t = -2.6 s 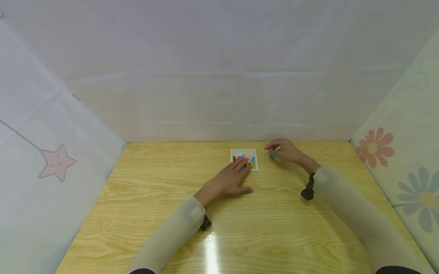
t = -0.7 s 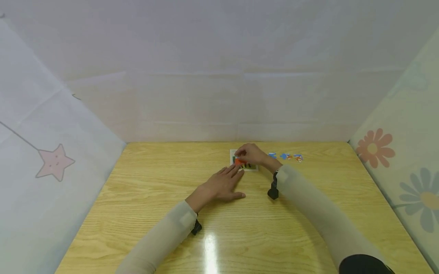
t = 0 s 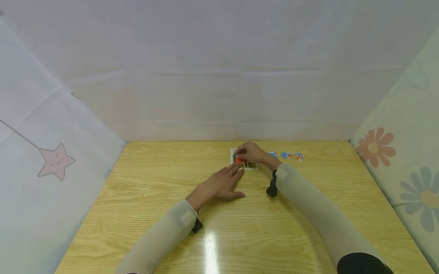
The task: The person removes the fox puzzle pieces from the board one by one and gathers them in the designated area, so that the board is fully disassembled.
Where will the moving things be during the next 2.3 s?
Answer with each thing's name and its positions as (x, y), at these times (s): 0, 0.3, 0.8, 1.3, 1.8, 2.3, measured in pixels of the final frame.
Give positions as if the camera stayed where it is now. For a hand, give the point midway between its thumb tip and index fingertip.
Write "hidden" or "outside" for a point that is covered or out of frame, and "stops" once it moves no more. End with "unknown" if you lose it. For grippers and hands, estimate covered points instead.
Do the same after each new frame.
dark green and orange puzzle piece: (237, 160) (237, 160) (237, 159) (240, 155) (249, 155) (260, 155)
right hand: (231, 155) (231, 155) (231, 155) (235, 152) (244, 152) (254, 152)

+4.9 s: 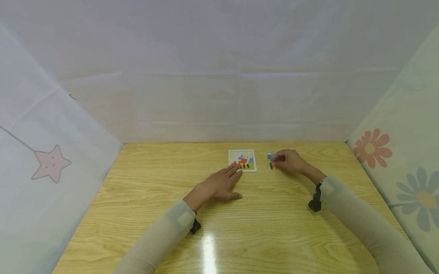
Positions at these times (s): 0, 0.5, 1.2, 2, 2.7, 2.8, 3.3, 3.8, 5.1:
orange and blue fox-body puzzle piece: (242, 160) (242, 160) (242, 160) (242, 160) (242, 160) (242, 160) (243, 159) (243, 158) (259, 160)
right hand: (268, 163) (259, 159) (240, 156) (237, 157) (237, 157) (237, 157) (237, 156) (238, 154) (253, 155)

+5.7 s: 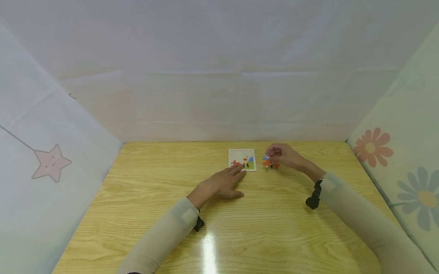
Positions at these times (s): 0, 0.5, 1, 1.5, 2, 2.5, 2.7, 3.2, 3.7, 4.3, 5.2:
orange and blue fox-body puzzle piece: (267, 161) (275, 162) (283, 163) (287, 165) (288, 165) stops
right hand: (261, 157) (269, 158) (276, 159) (281, 160) (282, 162) (282, 163) (281, 162) (267, 158) (252, 155) (245, 156) (242, 158)

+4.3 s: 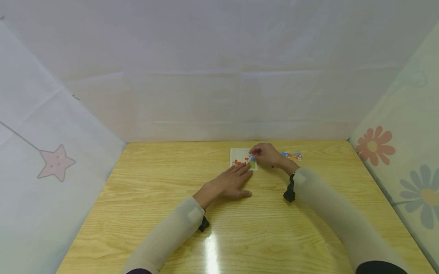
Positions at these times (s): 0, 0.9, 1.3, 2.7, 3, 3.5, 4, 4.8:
white, blue and green puzzle piece: (251, 159) (251, 159) (251, 158) (251, 158) (251, 157) (253, 156) (260, 156) (279, 161)
right hand: (246, 156) (244, 157) (244, 157) (245, 156) (245, 155) (248, 153) (255, 154) (271, 159)

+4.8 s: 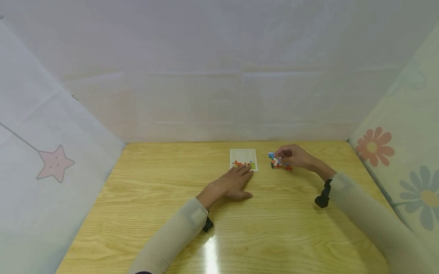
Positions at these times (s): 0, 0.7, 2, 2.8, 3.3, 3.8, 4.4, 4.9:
white, blue and green puzzle piece: (279, 161) (292, 163) (300, 166) (300, 166) (299, 167) hidden hidden hidden
right hand: (271, 159) (286, 162) (296, 164) (293, 162) (277, 157) (256, 155) (242, 155) (235, 157)

